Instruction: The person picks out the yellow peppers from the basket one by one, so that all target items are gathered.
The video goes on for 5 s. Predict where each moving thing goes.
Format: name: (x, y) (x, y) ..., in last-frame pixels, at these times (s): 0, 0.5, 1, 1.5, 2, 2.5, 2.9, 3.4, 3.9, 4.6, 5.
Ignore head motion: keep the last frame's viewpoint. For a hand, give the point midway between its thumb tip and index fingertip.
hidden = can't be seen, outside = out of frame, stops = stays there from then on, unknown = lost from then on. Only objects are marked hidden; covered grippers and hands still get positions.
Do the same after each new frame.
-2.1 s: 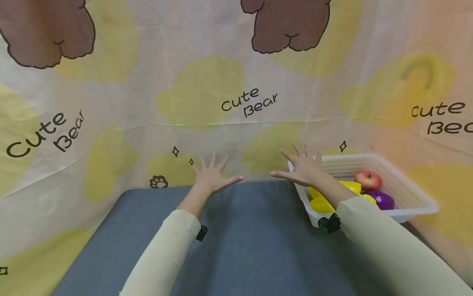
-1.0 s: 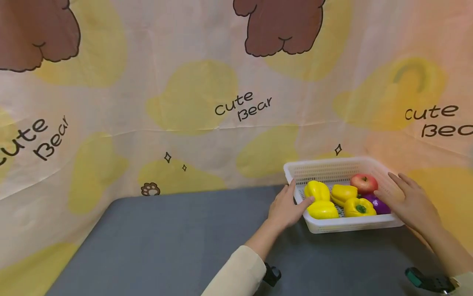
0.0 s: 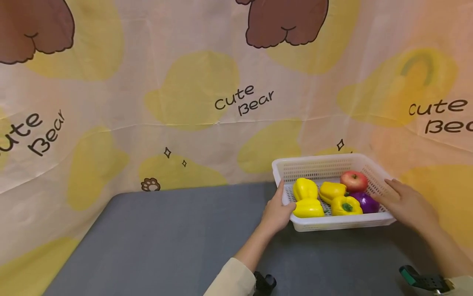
white plastic basket: (334, 192) (321, 195) (306, 194) (289, 195) (257, 195) (245, 197) stops
yellow bell pepper: (308, 209) (291, 211) (274, 212) (255, 213) (228, 215) (214, 217) (215, 216) (215, 215) (217, 213) stops
yellow bell pepper: (346, 207) (330, 209) (311, 210) (292, 210) (264, 211) (250, 212) stops
left hand: (285, 191) (268, 194) (247, 195) (229, 196) (201, 200) (187, 201) (187, 201) (188, 200) (196, 196) (224, 207) (223, 205)
right hand: (379, 186) (371, 191) (360, 192) (340, 195) (312, 195) (301, 195) stops

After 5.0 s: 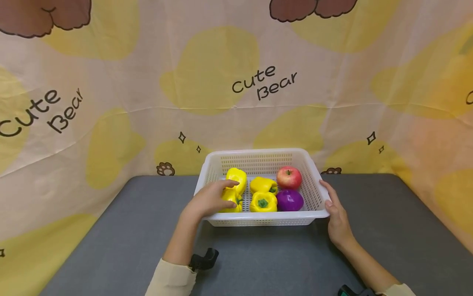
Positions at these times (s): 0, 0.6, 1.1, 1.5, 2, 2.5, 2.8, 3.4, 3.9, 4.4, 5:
yellow bell pepper: (230, 201) (231, 200) (232, 199) (233, 195) (231, 186) (217, 178) (209, 175) (180, 172) (176, 185) (180, 184) (186, 182)
left hand: (235, 196) (236, 197) (238, 195) (238, 191) (235, 184) (220, 175) (210, 172) (178, 165) (169, 176) (174, 182) (182, 182)

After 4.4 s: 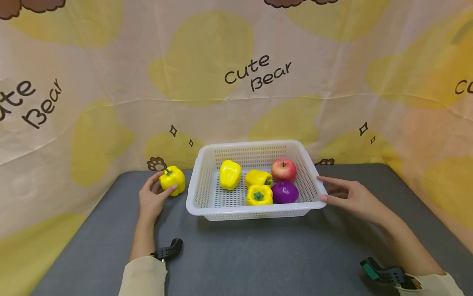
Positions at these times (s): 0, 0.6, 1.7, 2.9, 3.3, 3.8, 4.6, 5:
yellow bell pepper: (172, 181) (179, 178) stops
left hand: (166, 178) (175, 178) (182, 176) (181, 176) (180, 176) stops
right hand: (318, 189) (318, 187) (304, 180) (309, 180) (309, 179) (309, 179) (309, 175) (309, 175)

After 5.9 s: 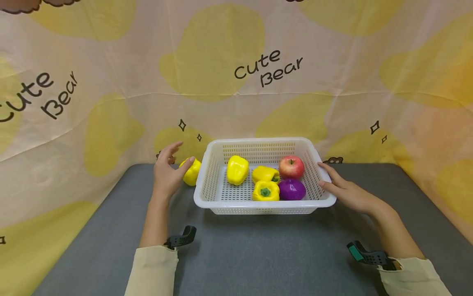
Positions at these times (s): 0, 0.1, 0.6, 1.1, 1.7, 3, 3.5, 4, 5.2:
yellow bell pepper: (266, 192) (266, 192) (266, 192) (266, 192) (266, 192) (268, 189) (268, 190) (268, 188) (278, 185)
left hand: (185, 151) (188, 149) (210, 149) (242, 160) (264, 177) (265, 191) (263, 187) (265, 183) (272, 173)

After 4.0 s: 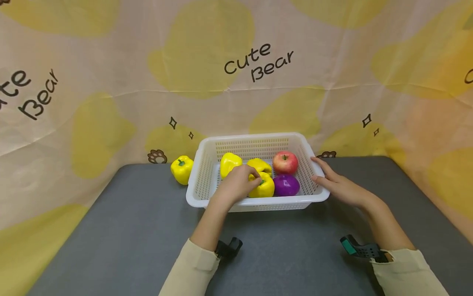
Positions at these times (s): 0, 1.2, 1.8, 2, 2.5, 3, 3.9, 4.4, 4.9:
yellow bell pepper: (262, 185) (272, 182) (280, 187) (282, 188) (283, 187) (280, 186) (274, 189) (270, 188) (266, 185)
left hand: (259, 180) (266, 169) (275, 178) (278, 180) (285, 185) (280, 181) (271, 185) (270, 185) (267, 182)

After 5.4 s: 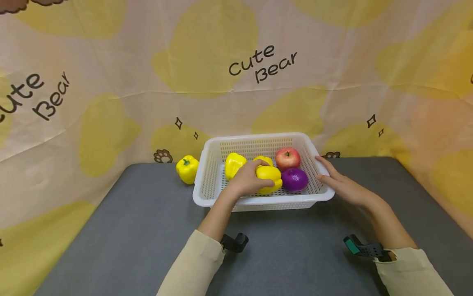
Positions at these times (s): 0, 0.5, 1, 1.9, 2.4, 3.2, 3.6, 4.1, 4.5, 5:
yellow bell pepper: (268, 178) (247, 157) (198, 158) (162, 174) (168, 187) (172, 195) (173, 195) (178, 195) stops
left hand: (269, 174) (247, 154) (195, 154) (163, 170) (170, 184) (174, 194) (176, 193) (182, 194) stops
right hand: (314, 166) (315, 166) (315, 167) (319, 170) (320, 171) (319, 172) (320, 173) stops

